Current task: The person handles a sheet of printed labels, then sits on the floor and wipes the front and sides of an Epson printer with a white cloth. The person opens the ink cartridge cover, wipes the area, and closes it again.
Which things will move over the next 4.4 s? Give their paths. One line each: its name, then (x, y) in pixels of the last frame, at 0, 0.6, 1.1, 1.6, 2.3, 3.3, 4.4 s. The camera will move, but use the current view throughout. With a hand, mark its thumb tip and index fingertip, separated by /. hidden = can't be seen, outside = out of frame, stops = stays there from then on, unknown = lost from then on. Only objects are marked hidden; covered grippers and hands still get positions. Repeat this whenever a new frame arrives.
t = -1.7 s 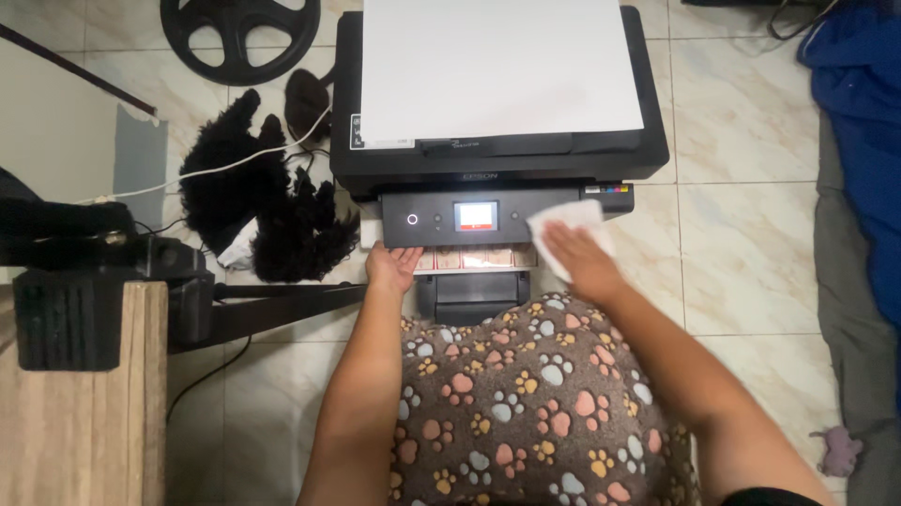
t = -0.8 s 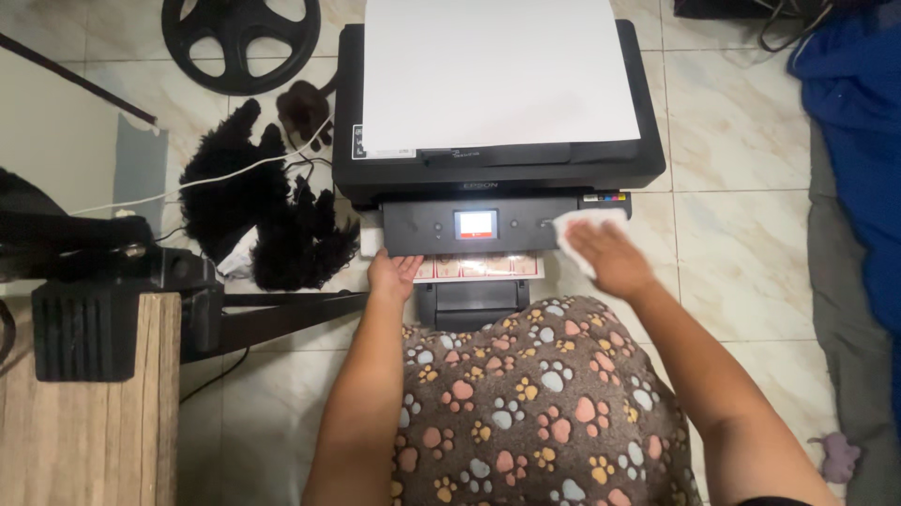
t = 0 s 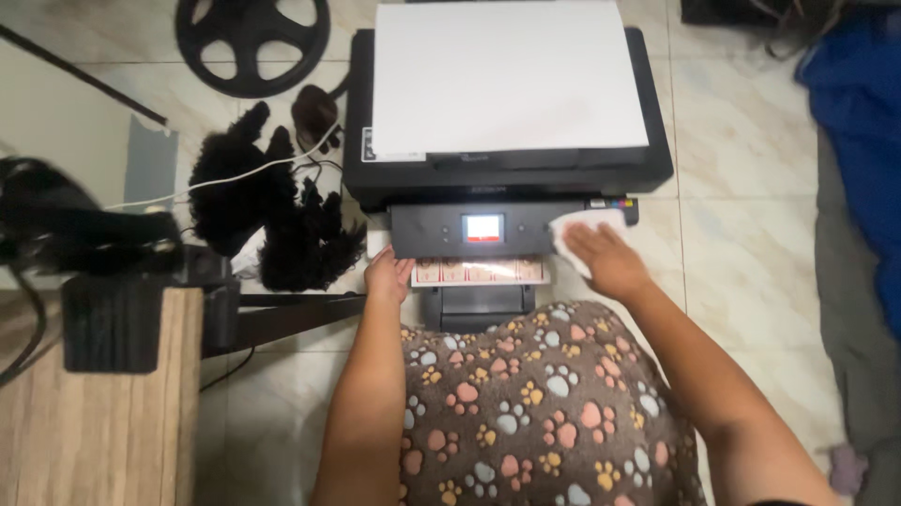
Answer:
white cloth: (586, 233) (560, 221) (546, 224) (539, 221) (581, 248) (547, 259) (418, 225)
left hand: (389, 245)/(395, 242) (392, 245)/(394, 238) (392, 245)/(393, 238) (391, 245)/(393, 238) (391, 244)/(391, 237) (396, 245)/(397, 236) (354, 239)/(393, 239)
right hand: (580, 270)/(559, 232) (548, 251)/(536, 210) (545, 256)/(524, 218) (537, 252)/(519, 216) (568, 286)/(553, 247) (560, 290)/(525, 261) (409, 251)/(397, 226)

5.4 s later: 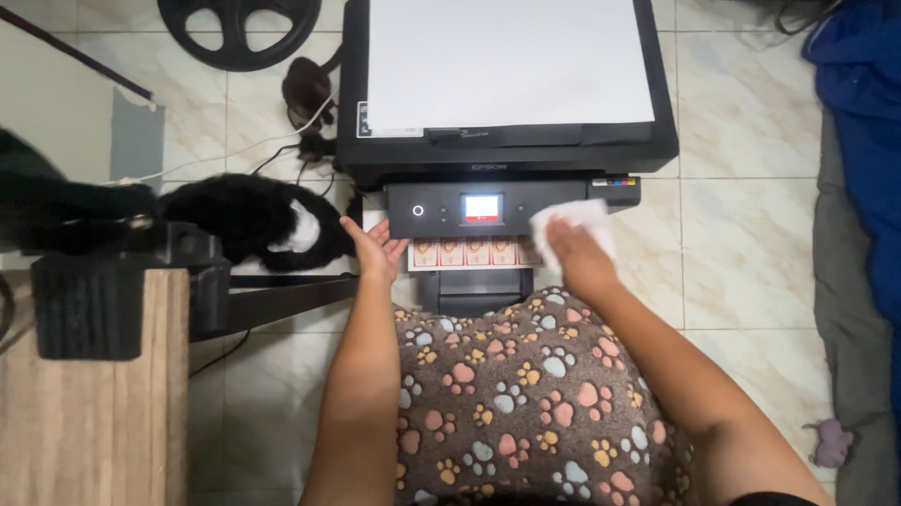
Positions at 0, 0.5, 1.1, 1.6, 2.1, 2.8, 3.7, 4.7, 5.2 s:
white cloth: (569, 231) (564, 241) (566, 240) (528, 236) (521, 235) (519, 232) (520, 231) (370, 187) (378, 183)
left hand: (342, 221)/(389, 221) (344, 221)/(378, 220) (548, 227)/(560, 222) (511, 225)/(515, 211) (505, 224)/(509, 211) (504, 222)/(506, 209) (506, 219)/(509, 208) (346, 181)/(342, 167) (354, 179)/(352, 162)
right hand: (573, 261)/(546, 226) (571, 273)/(550, 247) (571, 284)/(560, 257) (610, 210)/(618, 180) (611, 208)/(617, 180) (611, 210)/(633, 176) (616, 198)/(624, 182) (672, 159)/(652, 155) (692, 140)/(663, 150)

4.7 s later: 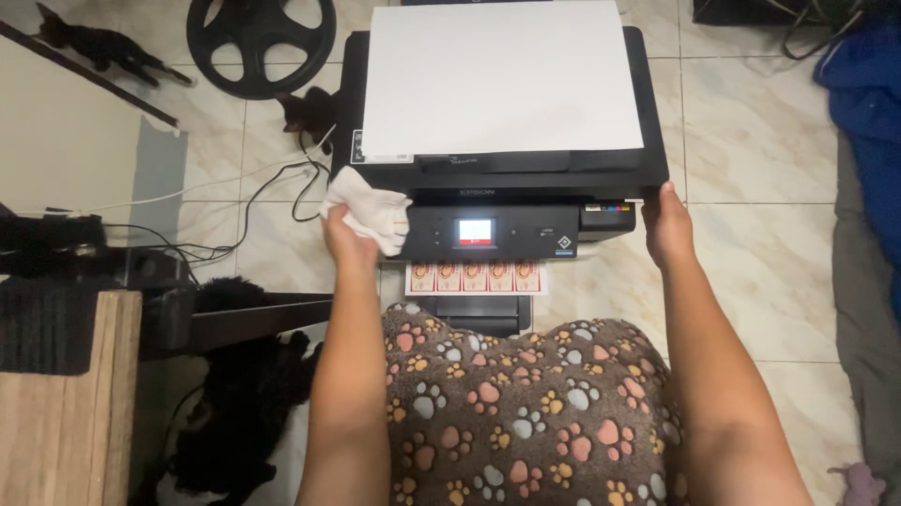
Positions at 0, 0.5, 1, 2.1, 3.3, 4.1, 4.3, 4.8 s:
white cloth: (370, 209) (377, 206) (379, 208) (381, 225) (392, 240) (389, 245) (391, 247) (383, 235)
black Epson printer scanner lid: (498, 98) (500, 91) (501, 92) (497, 103) (500, 113) (498, 119) stops
left hand: (346, 204)/(343, 190) (353, 202)/(352, 186) (354, 203)/(354, 188) (356, 214)/(356, 194) (375, 232)/(379, 224) (385, 236)/(386, 230) (385, 235)/(386, 227) (355, 228)/(359, 208)
right hand: (670, 185)/(651, 181) (688, 167)/(660, 176) (686, 168)/(657, 180) (675, 184)/(659, 175) (665, 195)/(656, 186) (654, 201)/(651, 193) (649, 202)/(645, 195) (667, 202)/(643, 192)

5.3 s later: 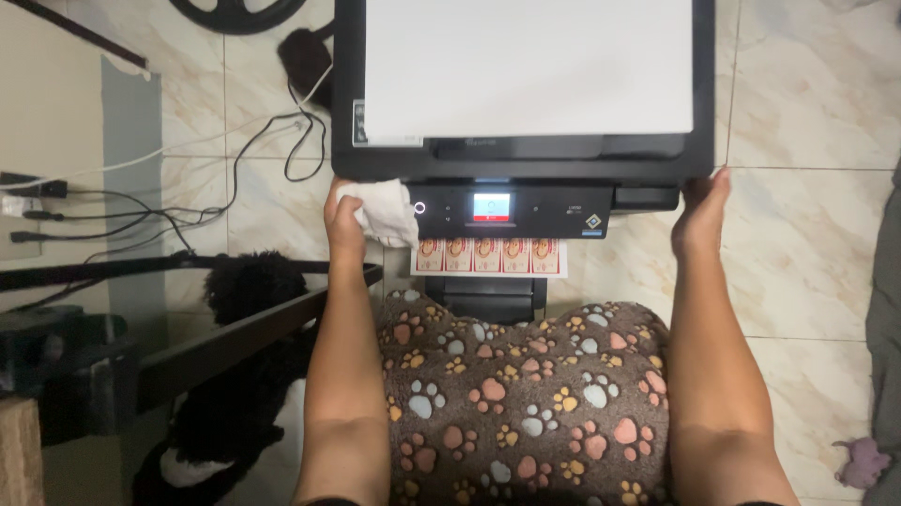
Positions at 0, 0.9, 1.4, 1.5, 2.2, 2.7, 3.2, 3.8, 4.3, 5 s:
white cloth: (380, 211) (370, 167) (379, 185) (414, 200) (517, 233) (518, 231) (522, 231) stops
black Epson printer scanner lid: (524, 73) (536, 28) (554, 49) stops
black ink tank cover: (646, 197) (646, 197) (646, 197) (646, 197) (634, 193) (636, 180) (650, 161) (650, 151) (647, 145) (647, 142)
left hand: (354, 200)/(360, 183) (339, 149)/(347, 134) (352, 187)/(330, 153) (386, 204)/(378, 170) (476, 236)/(495, 212) (478, 234)/(495, 210) (481, 235)/(499, 209) stops
right hand: (728, 172)/(695, 155) (771, 99)/(737, 100) (757, 146)/(737, 133) (717, 170)/(721, 150) (651, 217)/(656, 175) (648, 208)/(652, 161) (659, 167)/(672, 136) (661, 155)/(680, 126) (666, 139)/(676, 116) (679, 137)/(691, 119)

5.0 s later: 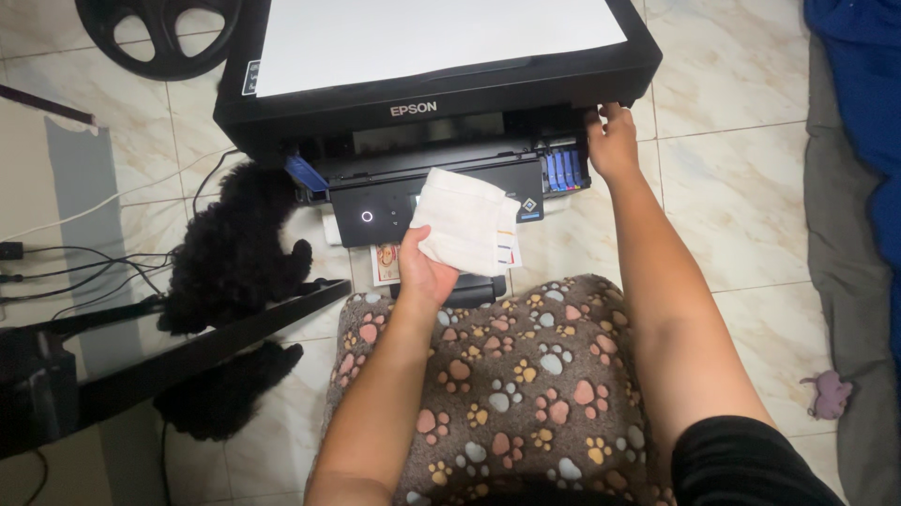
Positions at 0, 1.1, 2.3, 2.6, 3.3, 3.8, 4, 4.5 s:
blue ink tank cap: (550, 170) (550, 170) (550, 170) (555, 163) (557, 153) (556, 166) stops
right hand: (591, 115)/(600, 97) (604, 141)/(607, 126) (563, 192)/(557, 186) (565, 190)/(559, 180) (566, 152)/(564, 146) (560, 192)/(558, 182) (563, 193)/(561, 179) (578, 190)/(571, 184)

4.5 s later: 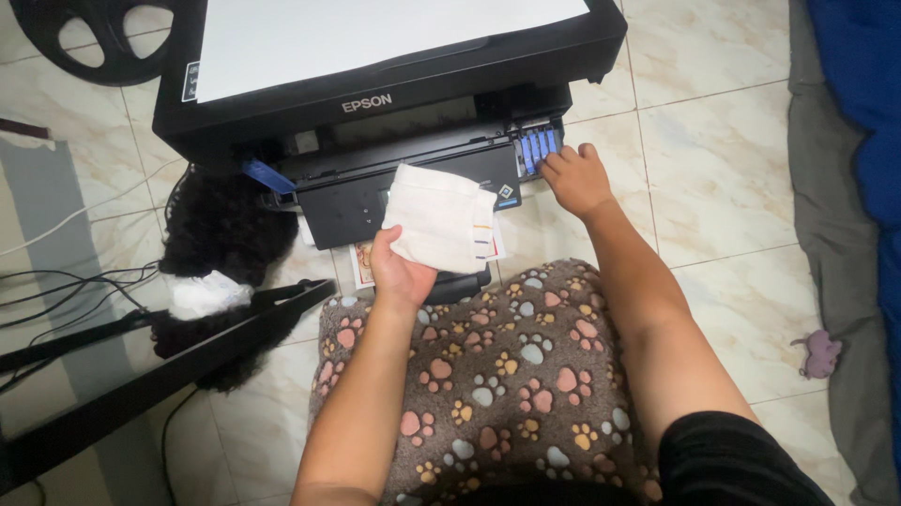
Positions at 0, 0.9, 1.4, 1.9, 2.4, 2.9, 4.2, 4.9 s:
right hand: (550, 173)/(543, 167) (544, 164)/(543, 159) (548, 170)/(548, 159) (551, 139)/(549, 136) (552, 156)/(552, 152) (555, 173)/(556, 162) (562, 129)/(561, 126) (556, 164)/(556, 160)

